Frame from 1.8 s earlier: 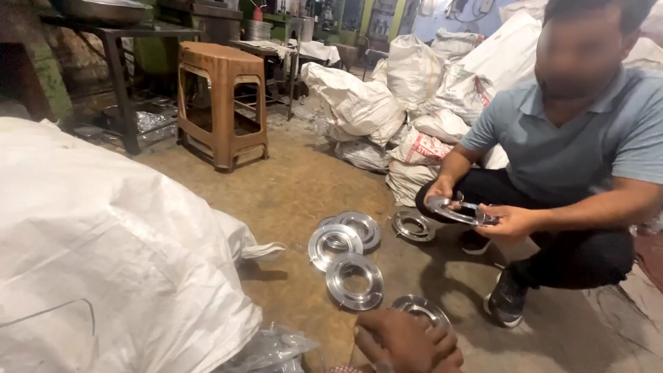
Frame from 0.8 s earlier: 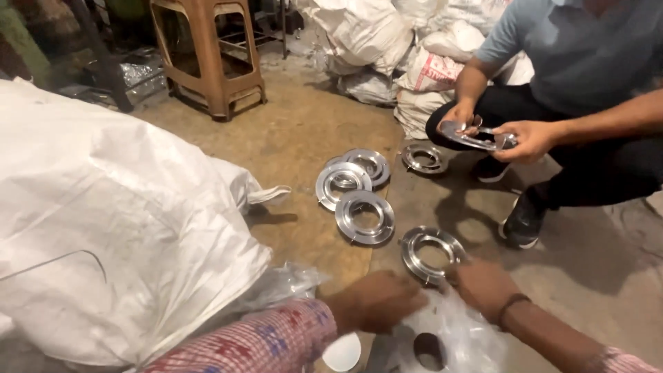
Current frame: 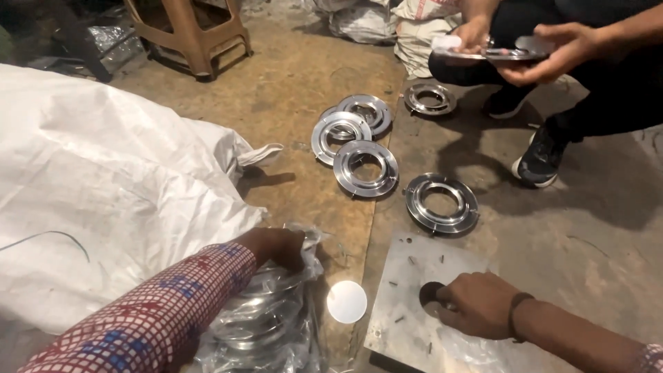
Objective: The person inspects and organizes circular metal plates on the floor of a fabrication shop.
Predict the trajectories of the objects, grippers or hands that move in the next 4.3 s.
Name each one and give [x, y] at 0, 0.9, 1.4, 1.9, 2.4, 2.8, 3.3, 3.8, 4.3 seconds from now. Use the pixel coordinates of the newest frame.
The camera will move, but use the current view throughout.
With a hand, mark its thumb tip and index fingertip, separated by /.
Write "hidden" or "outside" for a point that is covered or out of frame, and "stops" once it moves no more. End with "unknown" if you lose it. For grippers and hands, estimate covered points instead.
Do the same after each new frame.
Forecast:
shiny steel burner ring with pins: hidden hidden [305, 241] [321, 235] [355, 226] [414, 296] [427, 312] [463, 316] [445, 324]
clear plastic wrapper: [477, 350] [485, 363] [505, 369] [480, 366] [474, 352] [488, 341] [489, 355] [523, 359] [501, 365]
clear plastic wrapper: [302, 254] [311, 264] [321, 304] [388, 342] stops
left hand: [298, 267]/[297, 246] [308, 248]/[306, 242] outside/[358, 371] [338, 230]/[327, 220] [361, 249]/[348, 235] [406, 344]/[413, 325] outside/[426, 352] [403, 291]/[398, 273] [419, 280]/[416, 300]
right hand: [439, 314]/[452, 312] [445, 323]/[456, 322] [444, 328]/[449, 323] [444, 328]/[453, 324] [439, 286]/[431, 289] [458, 259]/[441, 268] [452, 283]/[455, 300] [491, 284]/[485, 286] [463, 285]/[459, 284]

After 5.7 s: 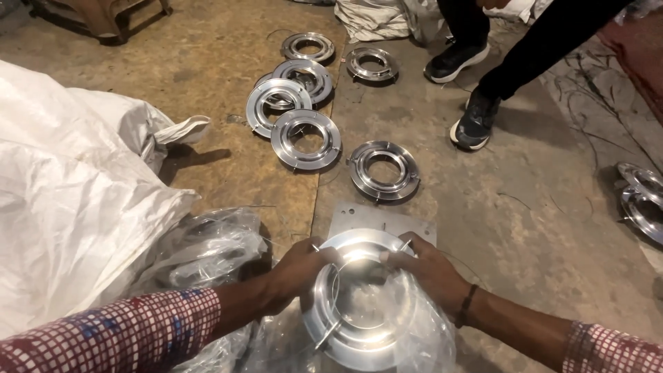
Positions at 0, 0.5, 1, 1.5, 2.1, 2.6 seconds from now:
shiny steel burner ring with pins: [365, 298] [365, 296] [367, 296] [366, 299] [377, 279] [374, 256]
clear plastic wrapper: [423, 329] [417, 323] [424, 321] [423, 323] [434, 312] [430, 303]
left hand: [337, 258]/[337, 261] [335, 256]/[336, 259] [347, 260]/[340, 278] [343, 253]/[335, 273] [297, 244]/[285, 244] [333, 193]/[332, 213]
right hand: [387, 257]/[389, 260] [390, 259]/[388, 254] [387, 261]/[386, 253] [387, 263]/[386, 250] [394, 238]/[400, 241] [408, 218]/[408, 227]

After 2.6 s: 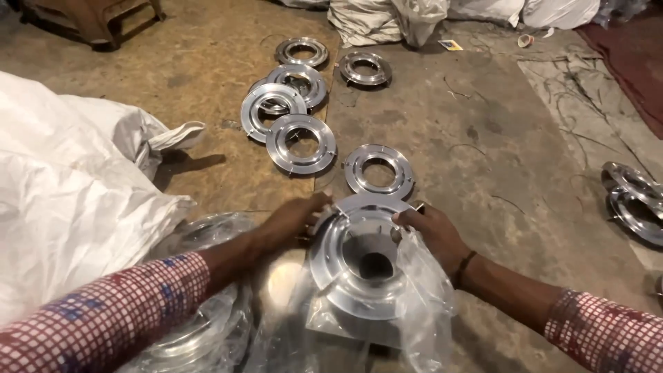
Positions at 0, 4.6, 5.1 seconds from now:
shiny steel burner ring with pins: [368, 256] [322, 168] [322, 168]
shiny steel burner ring with pins: hidden [445, 328] [433, 321]
clear plastic wrapper: [423, 300] outside outside
right hand: [399, 218]/[400, 226] outside/[485, 365] [494, 359]/[484, 354]

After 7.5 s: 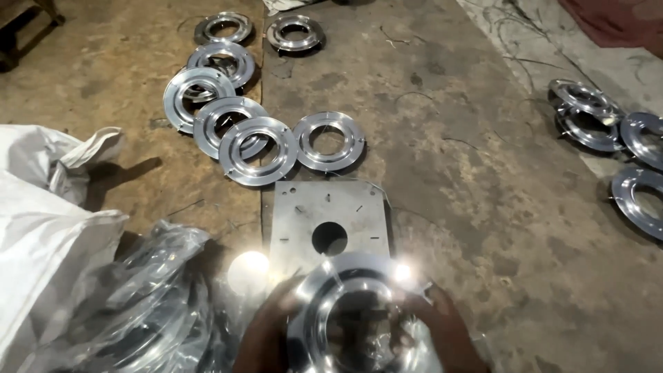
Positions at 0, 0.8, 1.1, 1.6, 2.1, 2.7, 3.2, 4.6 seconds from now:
shiny steel burner ring with pins: [359, 321] [342, 292] [335, 293] [323, 247] [328, 250] [331, 244] stops
clear plastic wrapper: [416, 350] [386, 334] [384, 336] [414, 334] [443, 314] [430, 291] stops
right hand: [406, 295]/[400, 292] [388, 284]/[377, 288] [391, 297]/[384, 291] [442, 307]/[440, 311] [428, 272]/[431, 269] [387, 247]/[387, 252] [389, 234]/[389, 232] [389, 233]/[390, 235]

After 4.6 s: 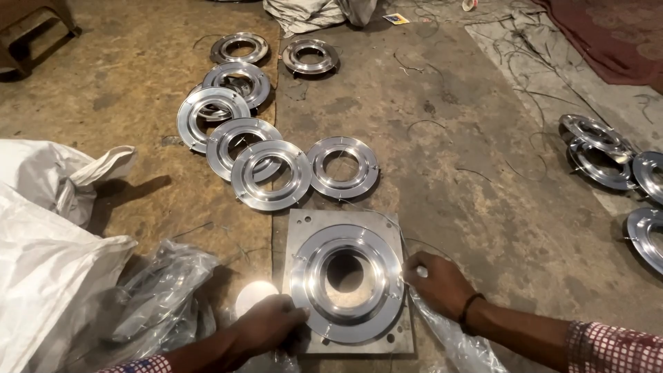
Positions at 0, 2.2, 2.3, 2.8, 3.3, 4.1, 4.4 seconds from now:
shiny steel burner ring with pins: [347, 283] [342, 264] [340, 265] [350, 271] [343, 273] [344, 269] [351, 266]
left hand: [308, 310]/[302, 335] [308, 265]/[298, 284] [314, 263]/[305, 280] [318, 282]/[301, 268] [297, 273]/[292, 258] [304, 283]/[294, 273] [300, 261]/[296, 245]
right hand: [409, 275]/[408, 276] [388, 287]/[377, 286] [382, 277]/[373, 282] [376, 287]/[386, 276] [371, 319]/[366, 305] [395, 298]/[398, 303] [394, 268]/[397, 266]

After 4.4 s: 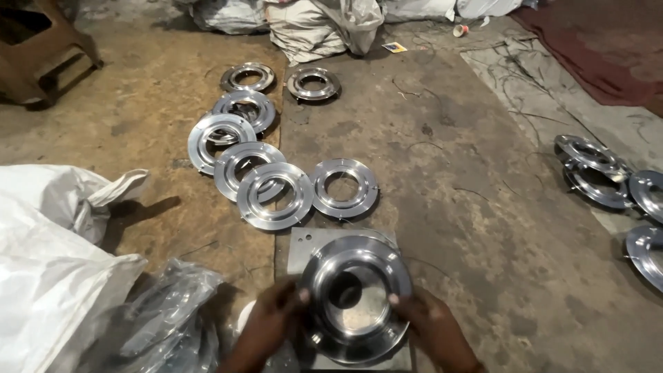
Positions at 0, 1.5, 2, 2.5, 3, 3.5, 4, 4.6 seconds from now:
shiny steel burner ring with pins: [355, 298] [349, 294] [351, 298] [349, 296] [350, 297] [349, 296] [351, 296] [357, 314]
left hand: [305, 293]/[303, 277] [313, 311]/[311, 310] [311, 313]/[309, 306] [313, 310]/[309, 311] [314, 312]/[309, 316] [313, 312]/[310, 315] [313, 312]/[310, 315] [320, 263]/[307, 249]
right hand: [397, 301]/[400, 298] [385, 325]/[380, 333] [385, 332]/[380, 339] [383, 333]/[376, 336] [383, 334]/[376, 339] [383, 335]/[376, 340] [384, 333]/[377, 340] [386, 295]/[385, 291]

